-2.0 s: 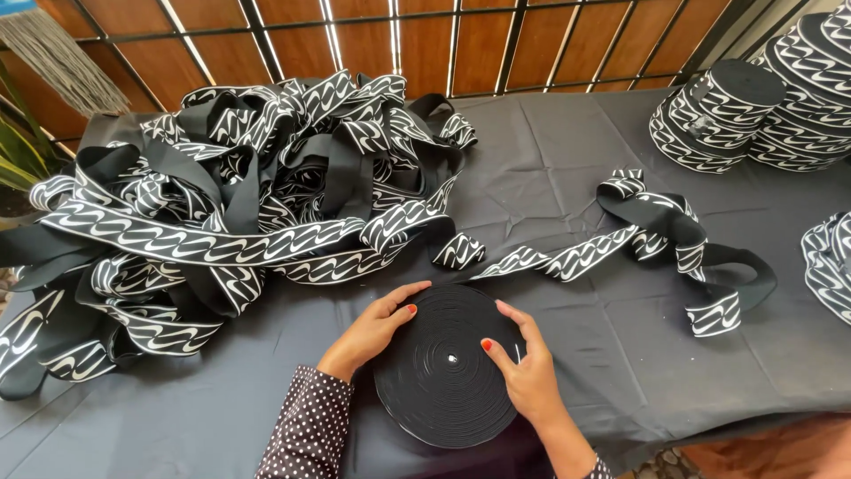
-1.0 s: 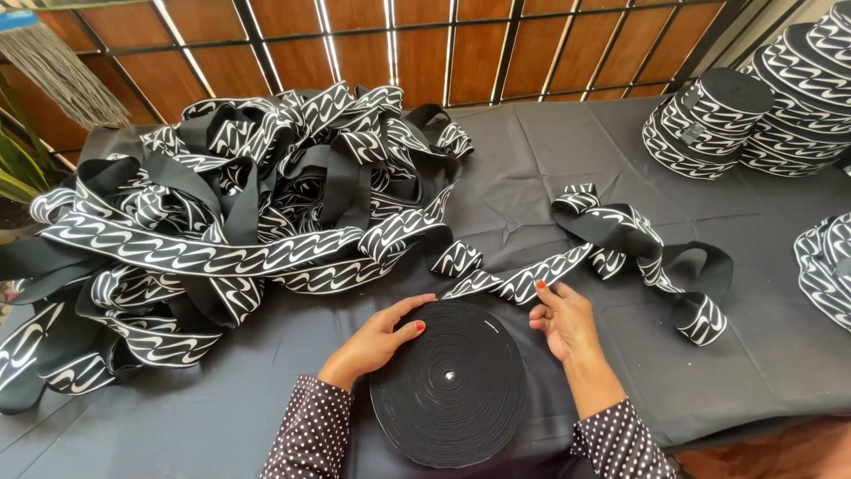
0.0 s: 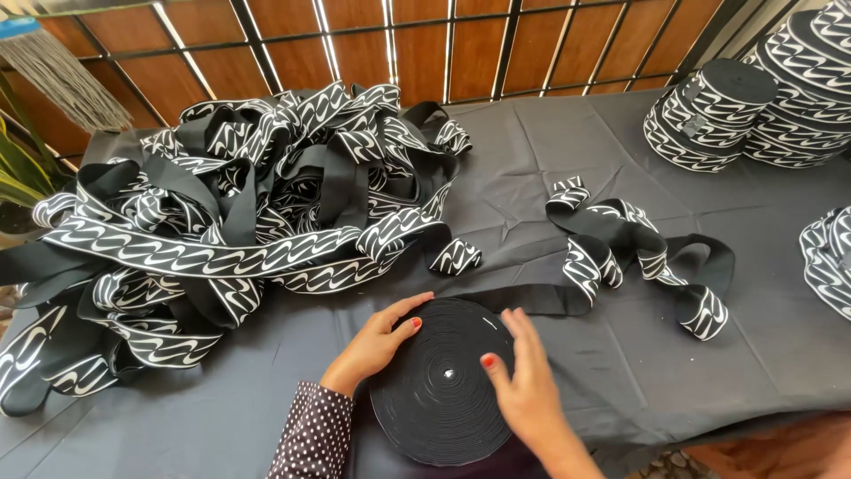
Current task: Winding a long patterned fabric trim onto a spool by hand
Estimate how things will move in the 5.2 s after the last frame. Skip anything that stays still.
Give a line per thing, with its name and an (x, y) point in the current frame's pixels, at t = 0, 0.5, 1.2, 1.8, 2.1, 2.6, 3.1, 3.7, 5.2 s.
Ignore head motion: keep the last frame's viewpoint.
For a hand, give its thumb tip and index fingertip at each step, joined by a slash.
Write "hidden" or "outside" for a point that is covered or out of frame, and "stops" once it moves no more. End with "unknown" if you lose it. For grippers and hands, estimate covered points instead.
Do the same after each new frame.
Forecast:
round black roll of patterned fabric trim: (448, 377) (463, 364) (461, 365) (459, 363) (452, 369) (448, 367) (446, 370) (448, 371) (450, 359)
left hand: (418, 321)/(432, 296) (406, 345)/(399, 315) (443, 328)/(459, 288) (440, 324)/(452, 285) (433, 324)/(443, 294) (434, 330)/(442, 292) (432, 329)/(440, 290) (427, 325)/(443, 291) (405, 327)/(404, 292)
right hand: (488, 358)/(507, 315) (471, 329)/(468, 280) (457, 339)/(480, 279) (492, 371)/(527, 335) (488, 357)/(506, 311) (473, 312)/(477, 283) (547, 258)/(560, 232) (675, 310)/(697, 288) (500, 337)/(509, 301)

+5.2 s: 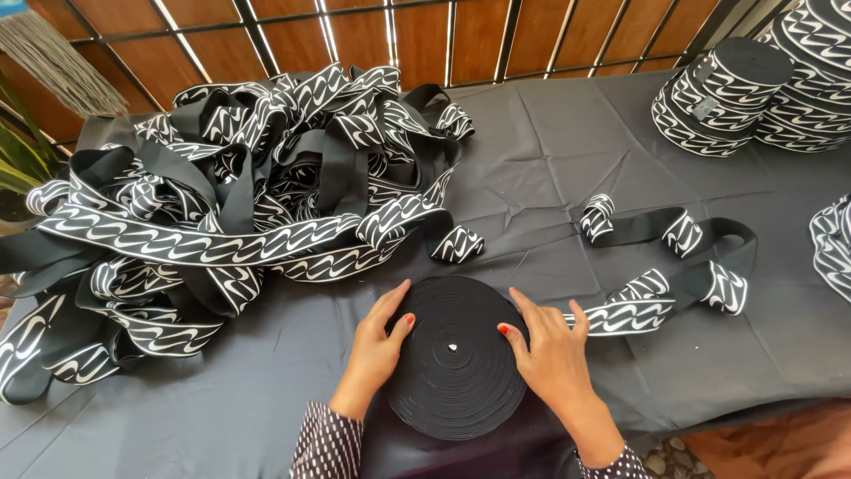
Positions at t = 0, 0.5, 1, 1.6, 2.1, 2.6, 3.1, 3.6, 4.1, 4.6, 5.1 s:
round black roll of patterned fabric trim: (453, 350) (450, 353) (447, 357) (447, 355) (439, 352) (449, 353) (448, 361) (450, 367) (451, 365) (445, 362) (443, 363)
left hand: (409, 317)/(408, 283) (419, 320)/(417, 284) (483, 321)/(477, 279) (471, 303)/(469, 275) (413, 289)/(426, 282) (398, 322)/(409, 291) (417, 301)/(439, 281) (431, 303)/(453, 288) (430, 300)/(452, 284) (423, 308)/(442, 283) (423, 306)/(443, 283)
right hand: (504, 329)/(514, 292) (496, 313)/(493, 292) (490, 315)/(514, 271) (484, 393)/(523, 348) (484, 352)/(519, 292) (480, 314)/(492, 279) (467, 309)/(468, 284) (453, 349)/(472, 298) (491, 364)/(521, 324) (468, 336)/(469, 278) (487, 327)/(478, 300)

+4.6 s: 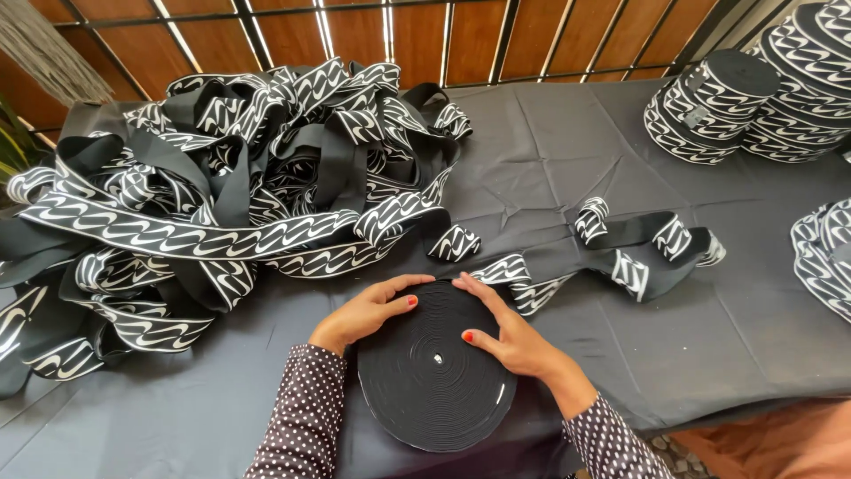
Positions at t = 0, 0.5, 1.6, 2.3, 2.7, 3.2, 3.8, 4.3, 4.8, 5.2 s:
left hand: (417, 307)/(436, 282) (416, 305)/(436, 281) (416, 311)/(435, 282) (414, 305)/(436, 281) (405, 307)/(423, 280) (397, 316)/(405, 284) (427, 306)/(435, 272) (424, 305)/(431, 270) stops
right hand: (461, 335)/(462, 277) (480, 326)/(472, 299) (498, 312)/(495, 284) (481, 329)/(511, 277) (480, 355)/(513, 307) (479, 323)/(495, 279) (456, 312)/(452, 270) (496, 278)/(541, 247) (549, 226)/(597, 192) (726, 262)/(803, 278)

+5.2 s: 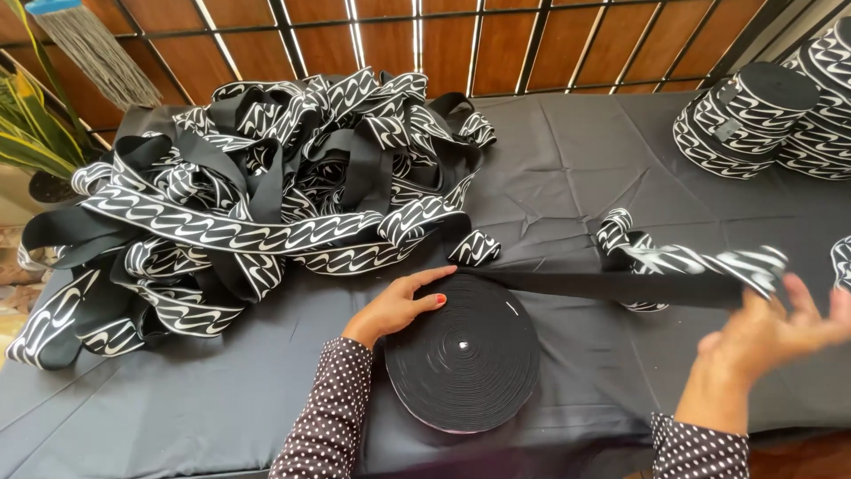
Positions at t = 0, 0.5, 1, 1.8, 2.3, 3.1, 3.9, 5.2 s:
left hand: (441, 300)/(457, 269) (443, 299)/(457, 270) (433, 306)/(439, 274) (432, 295)/(450, 272) stops
right hand: (755, 273)/(838, 292) (626, 339)/(630, 325) (506, 333)/(538, 284) (488, 326)/(508, 280) (460, 316)/(488, 264) (493, 343)/(509, 309) (477, 321)/(478, 278) (509, 292)/(504, 287)

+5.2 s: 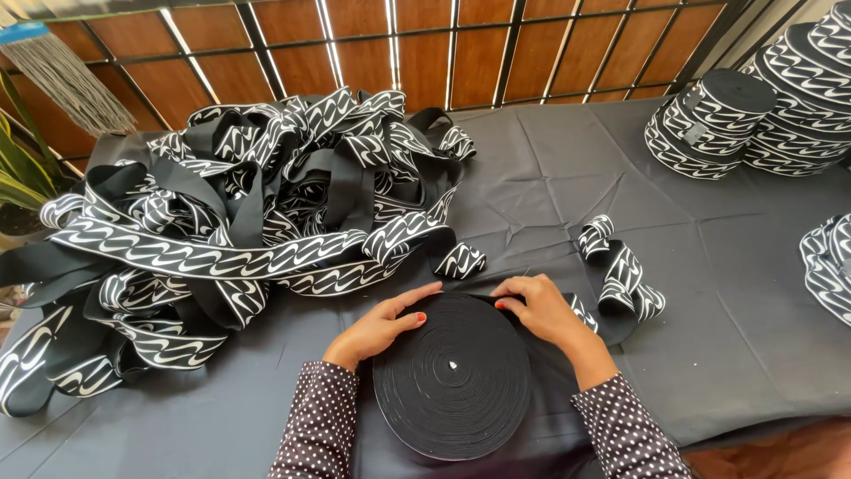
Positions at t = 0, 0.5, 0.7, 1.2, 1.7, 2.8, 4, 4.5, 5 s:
round black roll of patterned fabric trim: (452, 369) (453, 370) (452, 373) (451, 360) (451, 364) (451, 364) (451, 364) (458, 345) (454, 349)
left hand: (423, 318)/(441, 287) (424, 319)/(443, 293) (422, 321)/(441, 293) (392, 353)/(384, 318) (440, 325)/(447, 287) (439, 323)/(450, 289) (432, 317)/(446, 288) (405, 338)/(385, 309) (417, 320)/(418, 280)
right hand: (496, 303)/(492, 298) (492, 354)/(513, 304) (479, 373)/(502, 330) (464, 326)/(462, 278) (462, 319)/(461, 279) (537, 301)/(556, 264) (465, 334)/(483, 289) (493, 338)/(518, 298) (481, 341)/(506, 296)

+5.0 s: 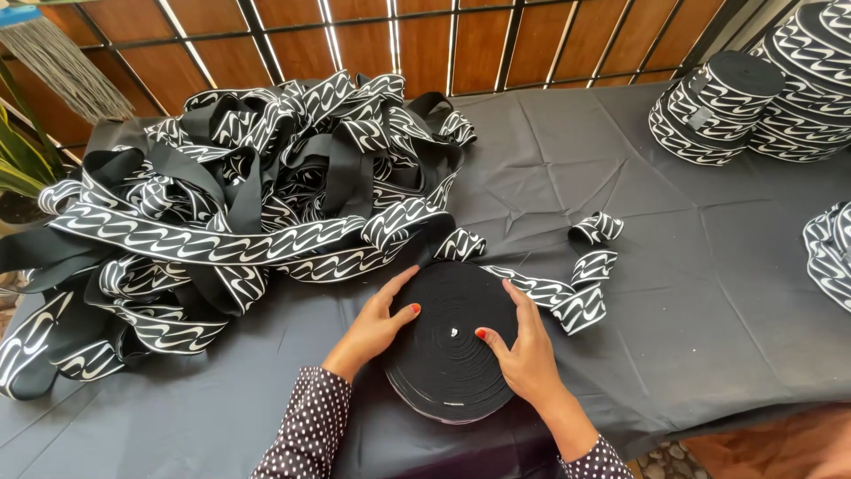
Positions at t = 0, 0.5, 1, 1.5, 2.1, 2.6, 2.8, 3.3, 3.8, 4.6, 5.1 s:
round black roll of patterned fabric trim: (453, 337) (451, 345) (454, 342) (447, 343) (445, 362) (448, 363) (447, 362) (442, 364) (445, 364) (456, 352) (462, 348)
left hand: (417, 308)/(418, 268) (420, 301)/(433, 270) (421, 298)/(433, 267) (418, 299)/(431, 267) (422, 311)/(442, 283) (428, 314)/(445, 281) (427, 314)/(443, 281) (422, 309)/(442, 284) (422, 309)/(440, 282) (411, 309)/(420, 280) (423, 314)/(426, 277)
right hand: (481, 329)/(506, 284) (472, 322)/(493, 267) (484, 337)/(508, 297) (476, 337)/(482, 301) (522, 298)/(514, 307) (533, 294)/(535, 296) (580, 282)/(579, 272) (658, 278)/(653, 280) (467, 345)/(478, 293) (497, 334)/(511, 296) (495, 319)/(505, 289)

